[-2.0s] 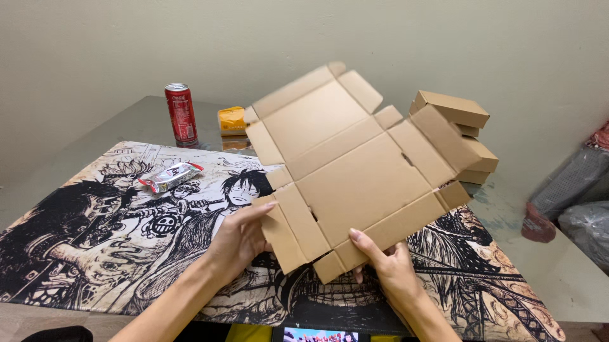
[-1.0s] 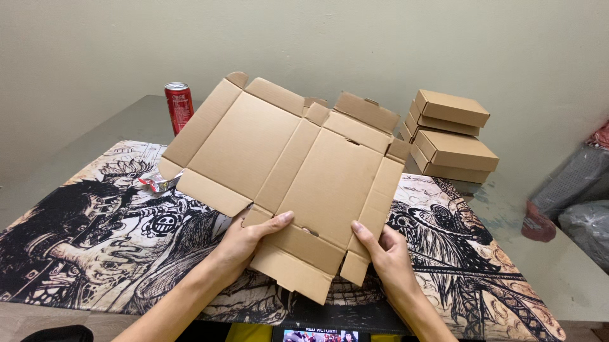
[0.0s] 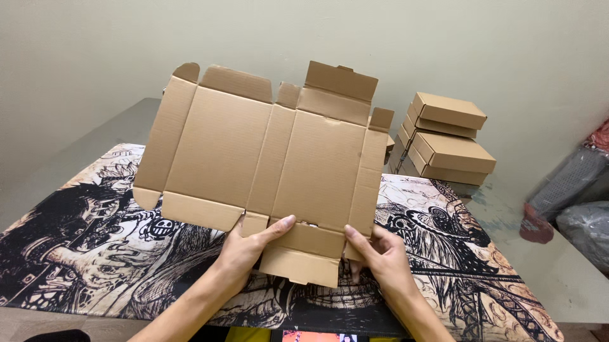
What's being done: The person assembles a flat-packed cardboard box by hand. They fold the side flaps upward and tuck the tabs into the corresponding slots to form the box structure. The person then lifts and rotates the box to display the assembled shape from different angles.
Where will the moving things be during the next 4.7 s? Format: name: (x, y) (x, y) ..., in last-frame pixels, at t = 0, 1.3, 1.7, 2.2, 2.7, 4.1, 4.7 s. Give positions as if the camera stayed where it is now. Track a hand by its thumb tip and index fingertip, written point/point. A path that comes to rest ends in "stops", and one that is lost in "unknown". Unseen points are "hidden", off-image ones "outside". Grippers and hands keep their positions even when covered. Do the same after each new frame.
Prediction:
flat unfolded brown cardboard box: (273, 163) (280, 162) (272, 170) (275, 172) (277, 172) (257, 161) (290, 161)
left hand: (292, 225)/(276, 215) (292, 222)/(295, 223) (298, 229)/(296, 221) (301, 230)/(307, 223) (300, 229)/(299, 220) (296, 221)/(304, 223) (287, 218)/(298, 212)
right hand: (349, 237)/(350, 248) (350, 237)/(348, 243) (345, 240)/(341, 240) (344, 242)/(340, 242) (347, 237)/(344, 233) (343, 242)/(336, 239) (353, 233)/(351, 241)

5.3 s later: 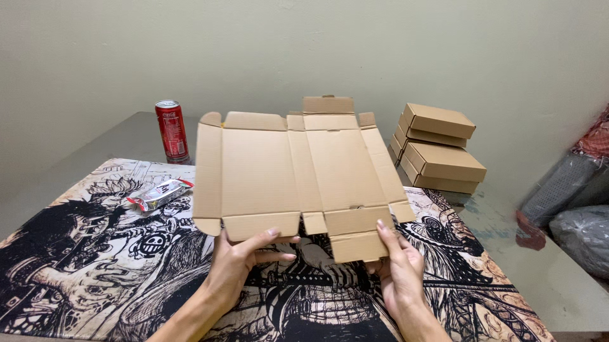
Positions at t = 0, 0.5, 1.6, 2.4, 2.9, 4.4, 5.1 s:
flat unfolded brown cardboard box: (304, 171) (321, 168) (333, 171) (334, 176) (351, 185) (363, 190) (338, 174)
left hand: (276, 237)/(268, 232) (282, 235)/(280, 217) (287, 246)/(280, 221) (298, 253)/(296, 236) (304, 263)/(304, 258) (292, 256)/(297, 279) (312, 287)/(308, 289)
right hand: (381, 233)/(384, 235) (398, 230)/(398, 232) (391, 230)/(393, 247) (379, 235)/(365, 252) (373, 234)/(372, 258) (363, 245)/(358, 248) (354, 246)/(346, 256)

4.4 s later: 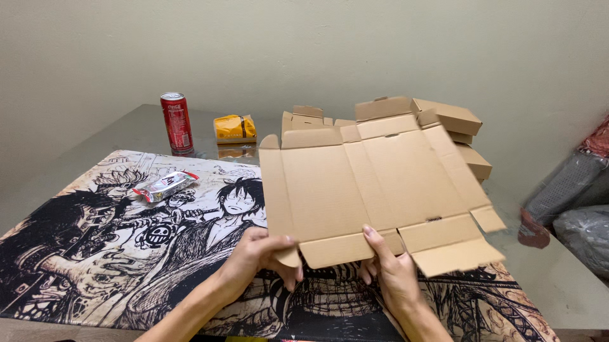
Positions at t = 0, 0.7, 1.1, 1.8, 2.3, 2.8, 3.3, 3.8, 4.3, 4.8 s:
flat unfolded brown cardboard box: (369, 183) (344, 167) (353, 179) (341, 175) (340, 170) (343, 168) (335, 161) (336, 147) (348, 153) (340, 143)
left hand: (297, 248)/(301, 270) (316, 279)/(313, 280) (317, 266)/(312, 268) (302, 249)/(293, 222) (296, 237)/(292, 241) (289, 231)/(284, 220) (301, 245)/(300, 234) (296, 234)/(294, 223) (305, 250)/(307, 238) (286, 230)/(287, 228)
right hand: (367, 238)/(363, 242) (358, 239)/(351, 249) (354, 245)/(352, 254) (357, 240)/(355, 251) (354, 241)/(351, 248) (348, 246)/(353, 261) (372, 230)/(368, 222) (368, 232)/(364, 226) (398, 225)/(392, 221) (382, 227)/(377, 229)

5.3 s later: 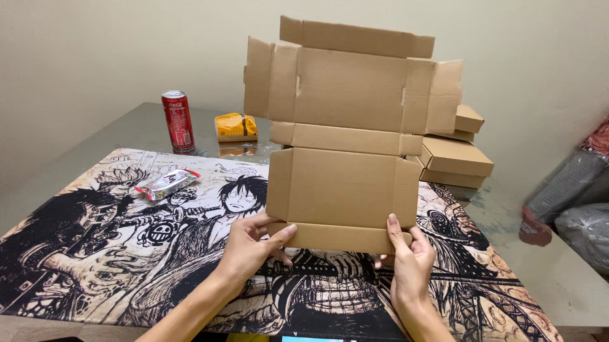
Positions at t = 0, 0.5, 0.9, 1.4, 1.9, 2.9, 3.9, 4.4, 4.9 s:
flat unfolded brown cardboard box: (345, 140) (324, 141) (333, 136) (330, 136) (318, 153) (311, 168) (296, 173) (283, 175) (269, 169)
left hand: (295, 234)/(299, 220) (284, 230)/(284, 214) (288, 231)/(290, 217) (287, 231)/(289, 216) (280, 223)/(283, 219) (301, 241)/(302, 250) (311, 254)/(304, 247) (315, 258)/(302, 260) (306, 245)/(300, 252)
right hand: (392, 224)/(388, 230) (381, 226)/(378, 224) (386, 229)/(384, 225) (381, 225)/(378, 231) (379, 227)/(376, 228) (368, 232)/(364, 234) (356, 236)/(352, 237) (348, 244)/(342, 245) (350, 241)/(341, 249)

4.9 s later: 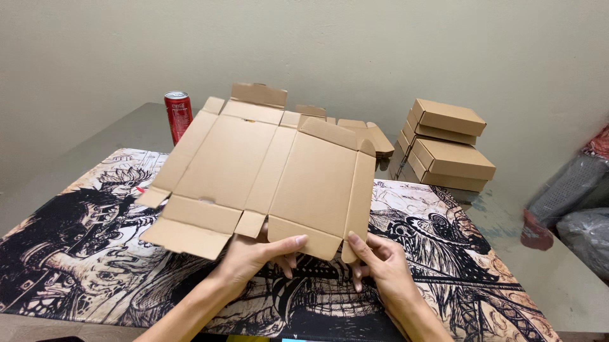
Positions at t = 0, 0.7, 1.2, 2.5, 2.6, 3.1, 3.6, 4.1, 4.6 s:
flat unfolded brown cardboard box: (270, 171) (282, 188) (346, 173) (346, 181) (350, 179) (360, 181) (361, 182) (359, 183) (361, 189)
left hand: (307, 247)/(300, 254) (311, 257)/(319, 237) (241, 197)/(275, 191) (276, 215)/(277, 215) (271, 218)/(267, 222) (287, 231)/(286, 224) (297, 238)/(296, 231) (301, 244)/(302, 231) (306, 249)/(302, 231)
right hand: (350, 243)/(342, 252) (375, 232)/(367, 234) (424, 228)/(415, 243) (384, 230)/(382, 240) (387, 229)/(387, 237) (380, 230)/(374, 245) (366, 235)/(359, 254) (364, 236)/(361, 247) (357, 242)/(356, 238)

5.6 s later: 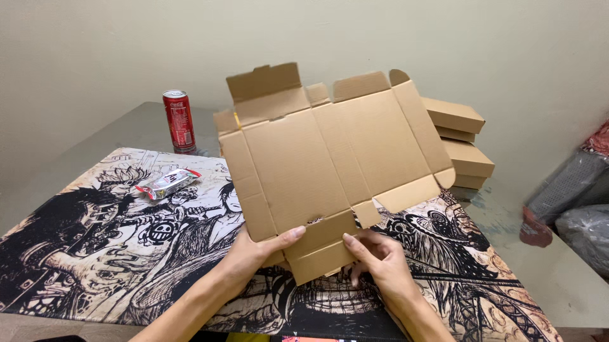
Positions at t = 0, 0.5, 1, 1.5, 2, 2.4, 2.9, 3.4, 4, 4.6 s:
flat unfolded brown cardboard box: (338, 157) (333, 154) (339, 161) (327, 172) (317, 167) (330, 152) (318, 164) (308, 159) (300, 161) (296, 149)
left hand: (302, 235)/(293, 215) (305, 245)/(300, 221) (305, 239)/(296, 218) (300, 241)/(302, 229) (312, 256)/(306, 226) (311, 256)/(304, 225) (312, 258)/(307, 231) (300, 236)/(299, 232) (316, 255)/(311, 276) (309, 242)/(316, 259)
right hand: (347, 244)/(342, 248) (351, 241)/(344, 243) (342, 248)/(337, 252) (353, 242)/(345, 236) (364, 234)/(367, 232) (352, 242)/(349, 236) (352, 241)/(357, 239) (344, 251)/(366, 248) (373, 227)/(376, 230) (351, 243)/(346, 252)

